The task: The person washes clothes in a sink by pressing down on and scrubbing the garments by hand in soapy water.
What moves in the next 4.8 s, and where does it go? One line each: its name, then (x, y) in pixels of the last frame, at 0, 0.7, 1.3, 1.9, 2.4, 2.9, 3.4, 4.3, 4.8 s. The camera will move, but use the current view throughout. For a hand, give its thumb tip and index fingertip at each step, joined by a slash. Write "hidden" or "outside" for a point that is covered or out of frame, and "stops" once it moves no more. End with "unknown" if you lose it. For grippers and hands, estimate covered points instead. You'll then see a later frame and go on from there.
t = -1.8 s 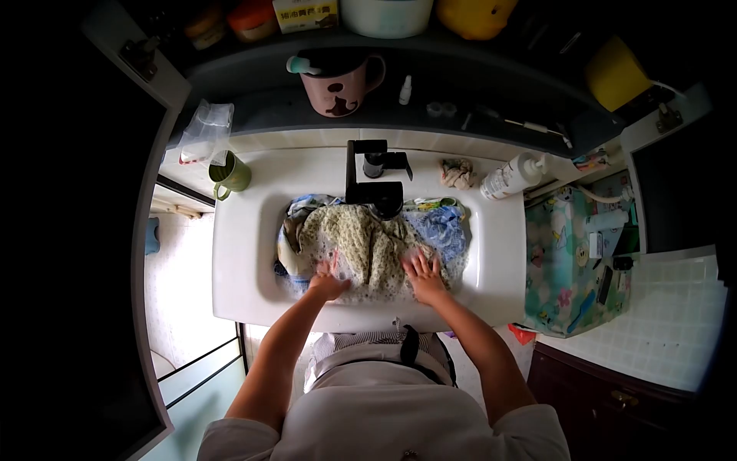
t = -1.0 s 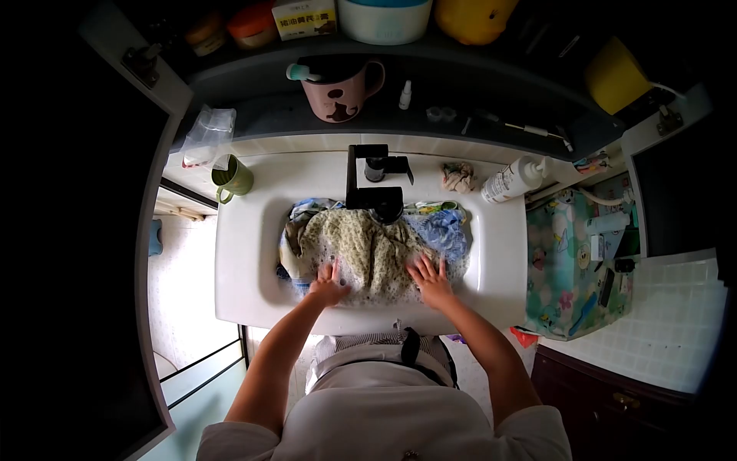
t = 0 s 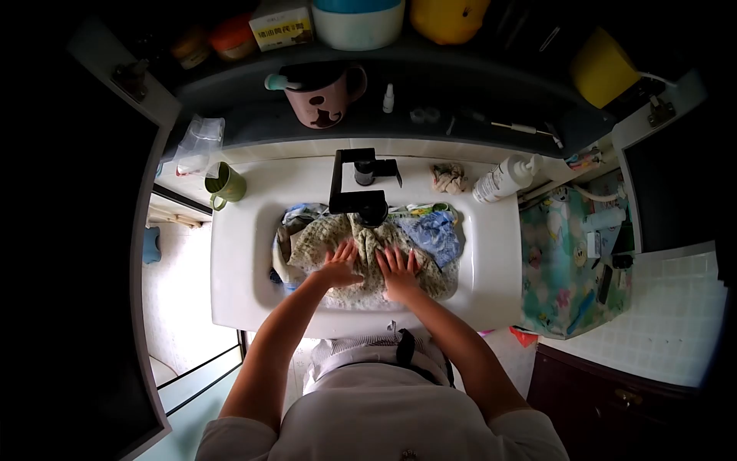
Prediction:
left hand: (364, 282)/(354, 246) (359, 285)/(347, 239) (363, 277)/(355, 229) (363, 283)/(352, 238) (358, 276)/(353, 248) (362, 283)/(352, 249) (362, 278)/(354, 248) (360, 282)/(355, 256) (358, 293)/(351, 265)
right hand: (386, 284)/(378, 252) (373, 280)/(364, 239) (371, 272)/(364, 232) (379, 271)/(368, 237) (372, 254)/(369, 241) (383, 274)/(372, 251) (382, 270)/(376, 259) (387, 283)/(379, 271) (391, 290)/(382, 277)

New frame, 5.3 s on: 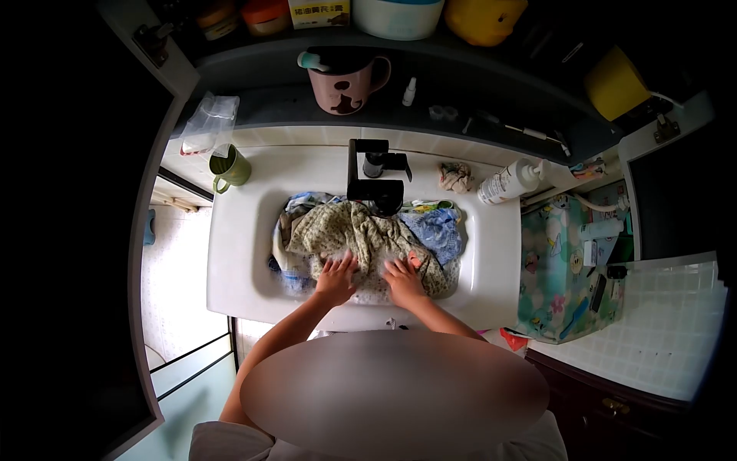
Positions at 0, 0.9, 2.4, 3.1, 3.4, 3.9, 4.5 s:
left hand: (357, 287)/(354, 258) (354, 285)/(352, 266) (357, 263)/(343, 216) (346, 274)/(326, 224) (343, 274)/(327, 231) (345, 280)/(327, 236) (347, 279)/(327, 242)
right hand: (392, 285)/(385, 274) (387, 285)/(383, 272) (363, 260)/(357, 228) (371, 266)/(372, 231) (372, 262)/(374, 238) (375, 273)/(377, 240) (379, 273)/(378, 242)

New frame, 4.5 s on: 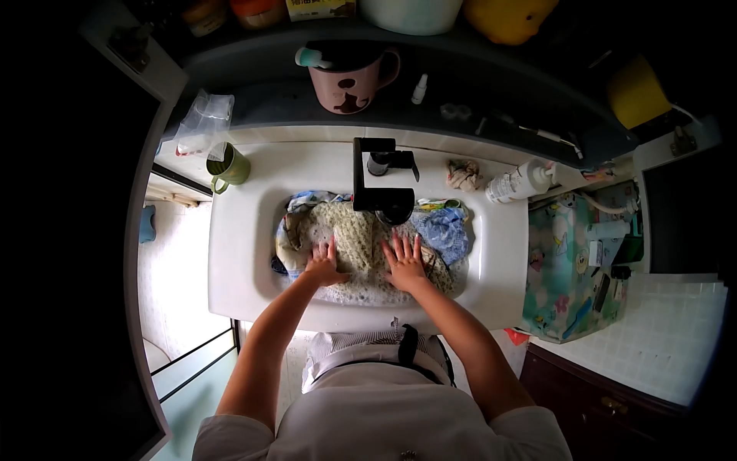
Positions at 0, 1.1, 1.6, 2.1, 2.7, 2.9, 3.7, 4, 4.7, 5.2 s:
left hand: (351, 279)/(330, 241) (368, 275)/(360, 236) (366, 275)/(360, 238) (360, 282)/(355, 247) (351, 289)/(348, 258) (352, 287)/(347, 257) (342, 286)/(344, 261) (365, 275)/(364, 234) (367, 283)/(363, 242) (368, 277)/(366, 239)
right hand: (384, 273)/(383, 242) (382, 274)/(369, 243) (384, 269)/(369, 244) (394, 273)/(378, 252) (402, 288)/(393, 261) (404, 284)/(393, 262) (416, 290)/(408, 267) (370, 282)/(369, 238) unknown

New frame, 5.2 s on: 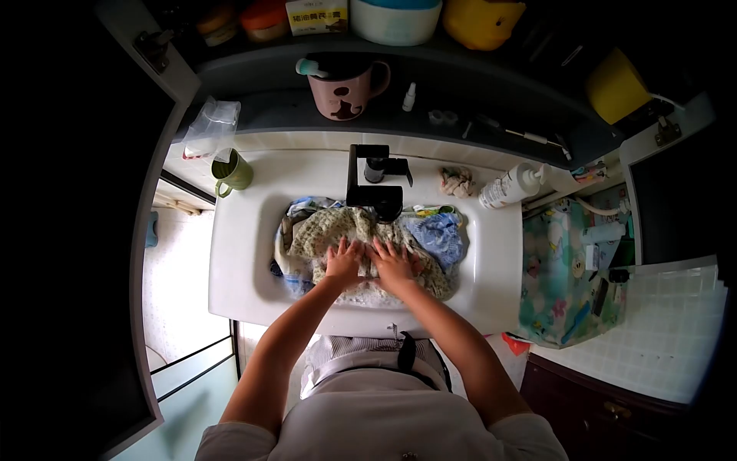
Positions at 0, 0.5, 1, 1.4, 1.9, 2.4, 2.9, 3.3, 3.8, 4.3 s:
left hand: (364, 281)/(363, 244) (363, 278)/(365, 233) (364, 275)/(364, 235) (362, 279)/(363, 243) (364, 278)/(363, 247) (371, 279)/(363, 255) (363, 256)/(364, 233) (364, 262)/(358, 232) (365, 278)/(359, 244) (365, 276)/(359, 249)
right hand: (374, 282)/(373, 249) (378, 274)/(377, 234) (377, 265)/(376, 233) (382, 271)/(378, 243) (384, 275)/(378, 249) (384, 279)/(381, 259) (371, 280)/(372, 233) (376, 265)/(370, 236) (381, 266)/(372, 241) (381, 263)/(374, 245)

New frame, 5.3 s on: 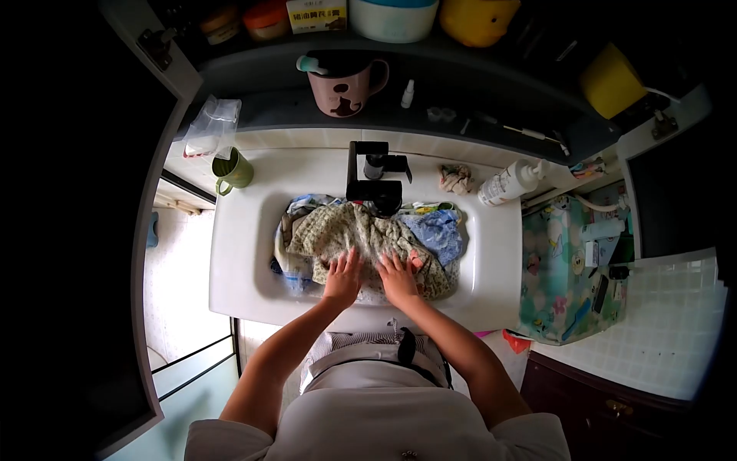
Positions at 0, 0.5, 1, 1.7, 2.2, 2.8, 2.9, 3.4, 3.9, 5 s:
left hand: (359, 281)/(360, 258) (358, 278)/(361, 260) (351, 284)/(355, 272) (365, 270)/(367, 237) (365, 276)/(365, 245) (365, 277)/(365, 248) (364, 279)/(365, 251) (365, 279)/(362, 259) (359, 283)/(363, 261) (332, 275)/(343, 264)
right hand: (384, 277)/(380, 264) (387, 278)/(382, 267) (388, 286)/(385, 275) (379, 262)/(374, 238) (381, 266)/(373, 241) (382, 265)/(377, 248) (382, 271)/(377, 251) (383, 271)/(380, 261) (388, 279)/(384, 270) (418, 258)/(415, 246)

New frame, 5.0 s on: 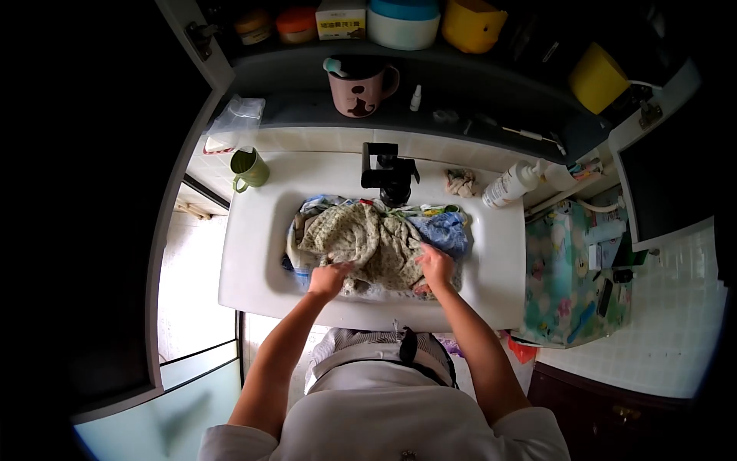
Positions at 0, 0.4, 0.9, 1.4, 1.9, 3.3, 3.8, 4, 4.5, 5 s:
cream floral patterned garment: (366, 244) (375, 246) (382, 250) (382, 260) (384, 258) (374, 259) stops
left hand: (341, 272)/(353, 262) (325, 277)/(328, 269) (379, 237)/(371, 219) (385, 245)/(371, 224) (381, 245)/(373, 224) (382, 232)/(387, 251) (403, 243)/(398, 256) (388, 237)/(391, 250) (386, 241)/(392, 250) (399, 235)/(395, 245)
right hand: (425, 257)/(422, 244) (467, 254)/(462, 245) (417, 243)/(428, 228) (389, 235)/(400, 224) (390, 227)/(396, 222) (390, 222)/(402, 228) (416, 227)/(420, 236) (398, 241)/(405, 253) (394, 239)/(400, 254) (401, 242)/(396, 239)

